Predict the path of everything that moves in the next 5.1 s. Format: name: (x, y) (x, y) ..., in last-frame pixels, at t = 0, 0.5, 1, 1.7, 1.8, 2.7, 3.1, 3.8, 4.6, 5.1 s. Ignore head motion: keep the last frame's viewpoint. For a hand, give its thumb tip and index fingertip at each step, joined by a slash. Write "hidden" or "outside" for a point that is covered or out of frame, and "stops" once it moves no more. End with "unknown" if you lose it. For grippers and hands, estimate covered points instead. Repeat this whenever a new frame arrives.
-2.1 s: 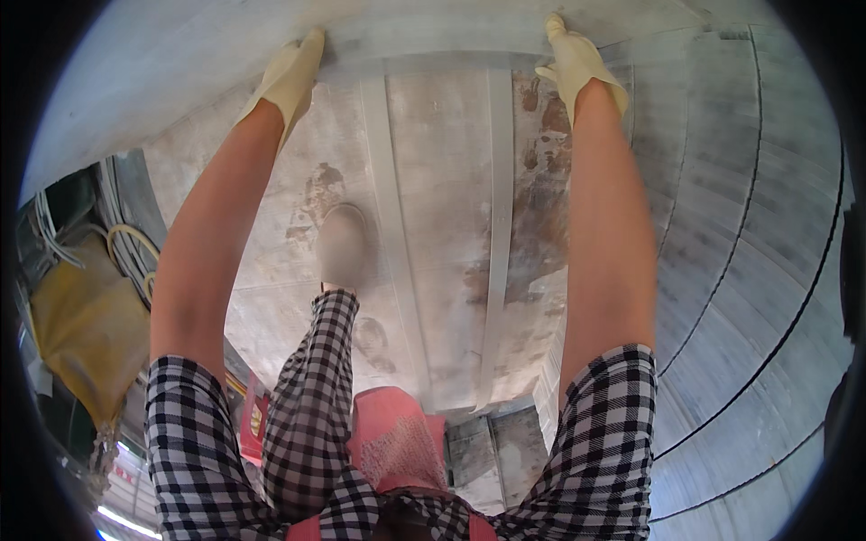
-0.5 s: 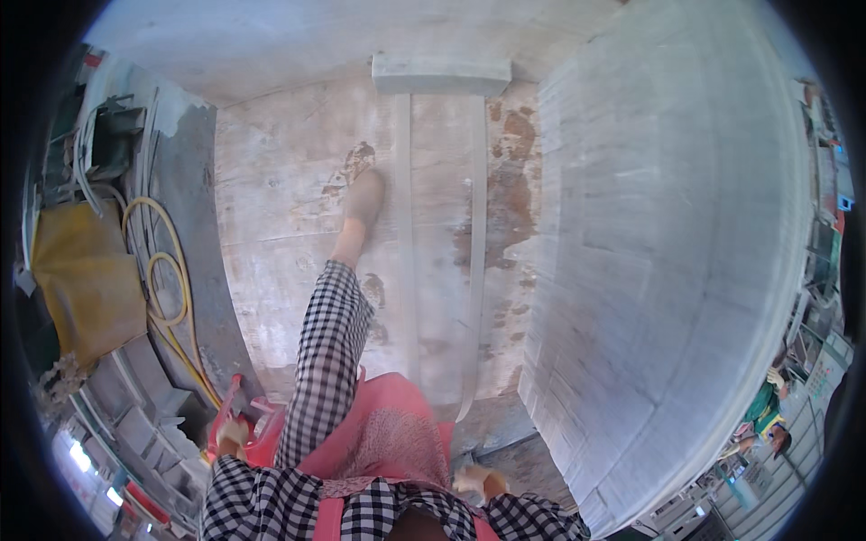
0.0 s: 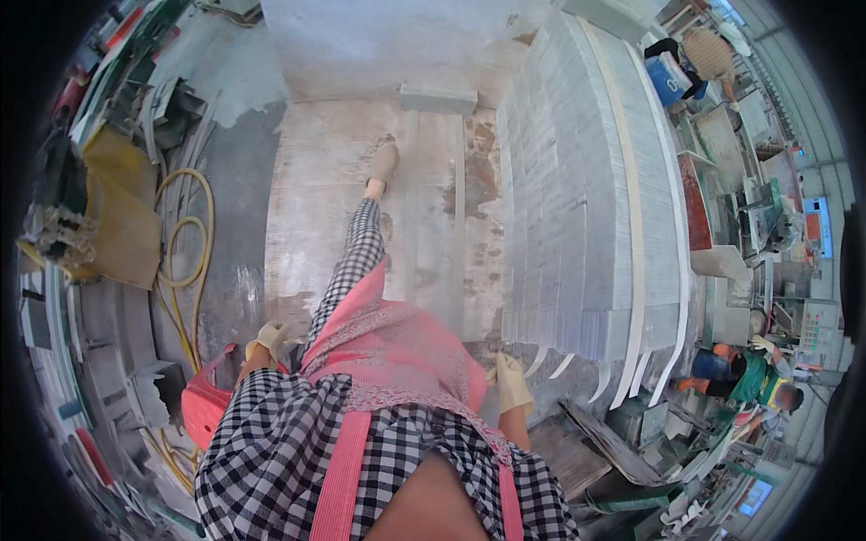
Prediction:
left hand: (287, 327)/(286, 330) (280, 302)/(279, 299) (274, 326)/(274, 317) (249, 337)/(252, 336) (255, 334)/(257, 332) (315, 351)/(317, 345) (297, 346)/(297, 343) (292, 340)/(289, 338) (378, 423)/(375, 409) (408, 449)/(408, 436)
right hand: (499, 354)/(488, 358) (456, 430)/(457, 430) (449, 396)/(447, 399) (411, 441)/(408, 439) (408, 443)/(408, 440) (395, 490)/(390, 486) (403, 491)/(403, 486) (386, 491)/(383, 486) (329, 510)/(329, 505) (304, 513)/(302, 505)

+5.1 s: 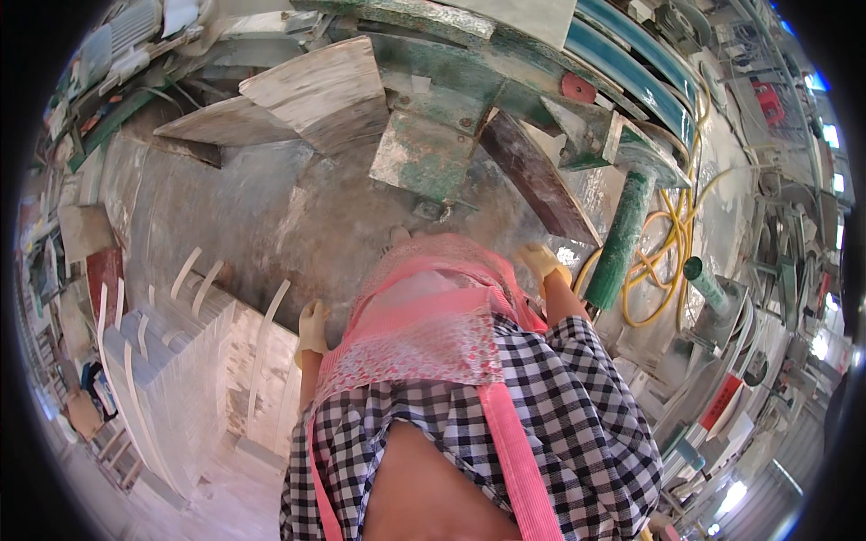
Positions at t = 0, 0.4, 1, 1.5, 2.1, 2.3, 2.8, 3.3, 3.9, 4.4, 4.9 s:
left hand: (318, 299)/(320, 299) (322, 221)/(325, 218) (255, 199)/(263, 202) (358, 276)/(362, 283) (354, 268)/(358, 274) (356, 267)/(362, 273) (331, 207)/(329, 212) (509, 15)/outside (535, 22)/outside outside outside
right hand: (517, 249)/(516, 252) (555, 272)/(557, 273) (600, 77)/(592, 84) (569, 18)/(575, 11) outside outside (566, 2)/outside (589, 36)/(589, 19) (580, 40)/(586, 20) (561, 18)/(559, 6) (561, 16)/outside

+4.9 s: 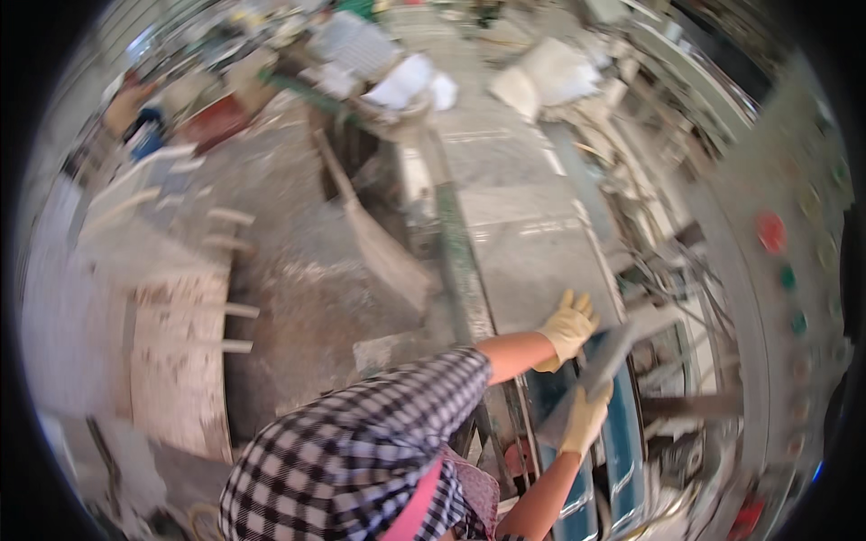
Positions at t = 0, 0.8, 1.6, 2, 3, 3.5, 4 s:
stack of grey marble tiles: (590, 381) (586, 387) (584, 385) (603, 380) (606, 379) (600, 387) (605, 394)
left hand: (579, 346)/(594, 316) (600, 322)/(605, 316) (569, 318)/(577, 282) (559, 305)/(575, 271) (549, 280)/(559, 237) (549, 262)/(559, 246) (590, 365)/(590, 364)
right hand: (582, 388)/(611, 378) (591, 394)/(616, 387) (599, 394)/(618, 395) (587, 394)/(613, 393) (587, 397)/(615, 397) stops

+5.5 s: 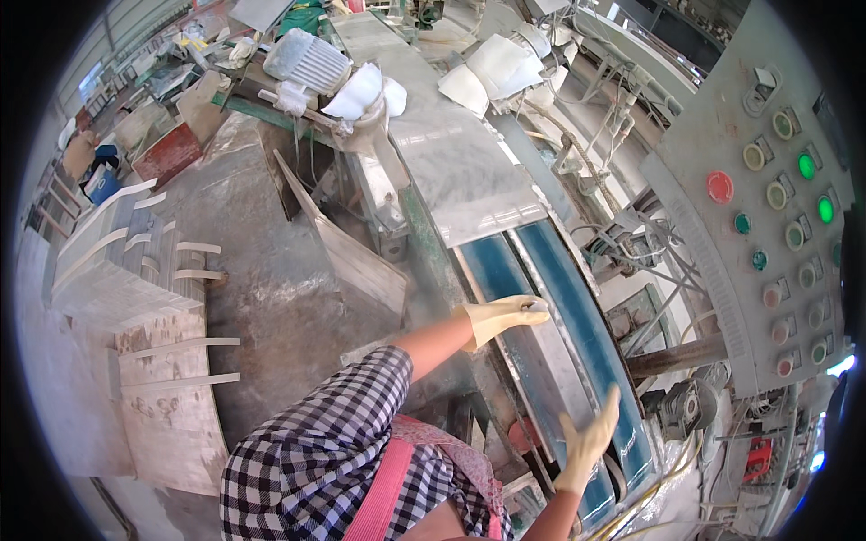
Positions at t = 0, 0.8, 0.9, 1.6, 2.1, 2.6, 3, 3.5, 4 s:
stack of grey marble tiles: (558, 372) (552, 374) (553, 375) (524, 389) (257, 413) (155, 401) (125, 349) (105, 335) (97, 350)
left hand: (544, 317)/(547, 303) (507, 337)/(528, 317) (508, 338)/(528, 313) (477, 373)/(480, 351) (218, 408)/(236, 404) (135, 413)/(152, 415) (120, 376)/(132, 380) (104, 363)/(116, 368) (108, 375)/(117, 384)
right hand: (572, 416)/(618, 386) (556, 429)/(589, 420) (555, 430)/(584, 425) (550, 425)/(565, 414) (351, 390)/(358, 388) (203, 358)/(214, 362) (161, 314)/(170, 311) (136, 304)/(142, 297) (105, 324)/(112, 317)

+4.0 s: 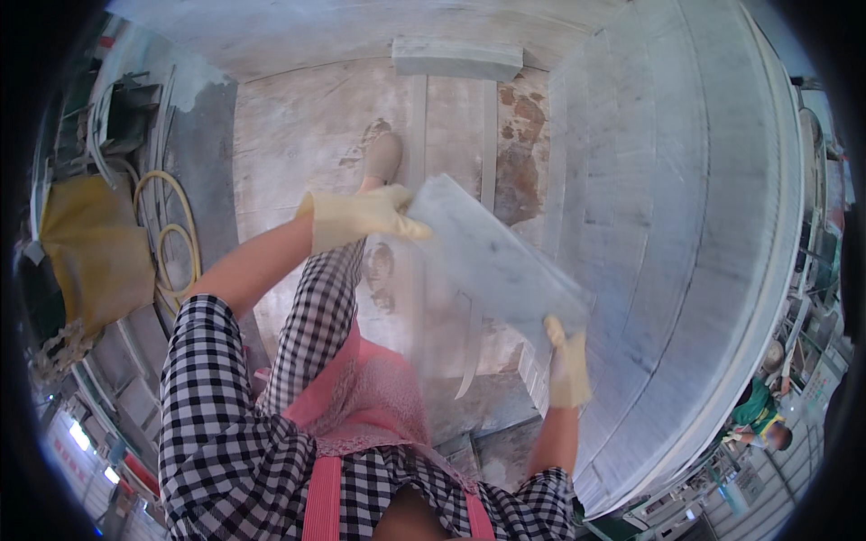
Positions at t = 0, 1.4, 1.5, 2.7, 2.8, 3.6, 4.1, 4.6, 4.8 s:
stack of grey marble tiles: (495, 260) (454, 73) (456, 69) (452, 60) stops
left hand: (423, 234)/(406, 207) (399, 63)/(386, 65) (400, 58)/(387, 63) (271, 359)/(267, 357) (264, 354)/(258, 350) (307, 369)/(313, 357) (278, 340)/(274, 333) (420, 456)/(409, 446) (436, 480)/(426, 471)
right hand: (549, 321)/(564, 297) (525, 66)/(521, 72) (521, 69)/(525, 72) (489, 422)/(483, 418) (469, 433)/(472, 429) (443, 457)/(442, 448) (382, 481)/(383, 476) (356, 498)/(357, 492) (335, 494)/(332, 488)

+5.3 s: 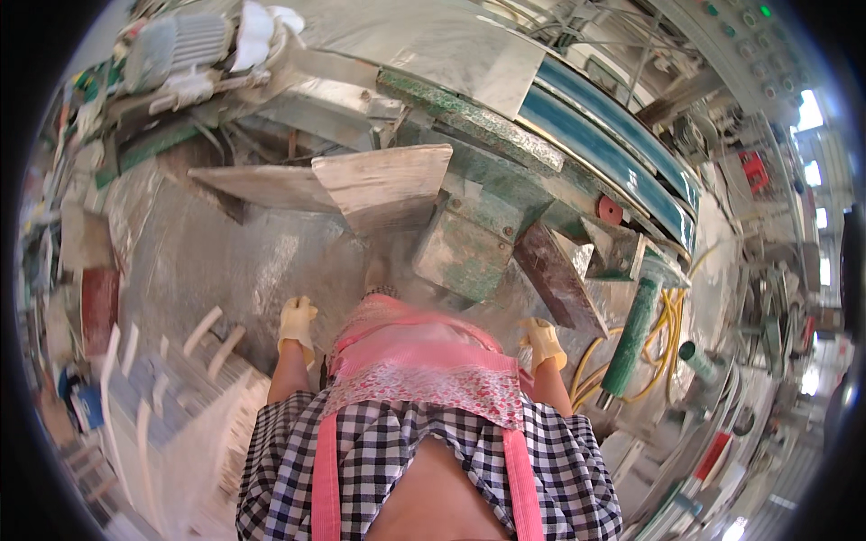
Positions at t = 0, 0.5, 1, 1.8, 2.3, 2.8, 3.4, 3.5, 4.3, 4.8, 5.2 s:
stack of grey marble tiles: (511, 73) (511, 73) (511, 73) (511, 73) (510, 85) (512, 64) (528, 65) (530, 67) (502, 53) (504, 45) (501, 43)
single grey marble tile: hidden hidden hidden hidden hidden outside outside outside outside (461, 33) (473, 25)
left hand: (304, 296)/(307, 300) (363, 149)/(368, 150) (399, 108)/(405, 106) (425, 63)/(421, 45) (427, 66)/(424, 47) (428, 66)/(425, 50) (513, 90)/(499, 54) (509, 90)/(498, 56) (499, 47)/(496, 58) (470, 72)/(464, 39) (459, 35)/(457, 44)
right hand: (526, 324)/(520, 329) (500, 356)/(490, 363) (523, 353)/(513, 358) (544, 102)/(559, 102) (539, 85)/(552, 92) (509, 79)/(526, 75) (531, 96)/(541, 87) (531, 96)/(541, 89) (498, 65)/(505, 72) (497, 85)/(515, 73) (494, 76)/(510, 73)

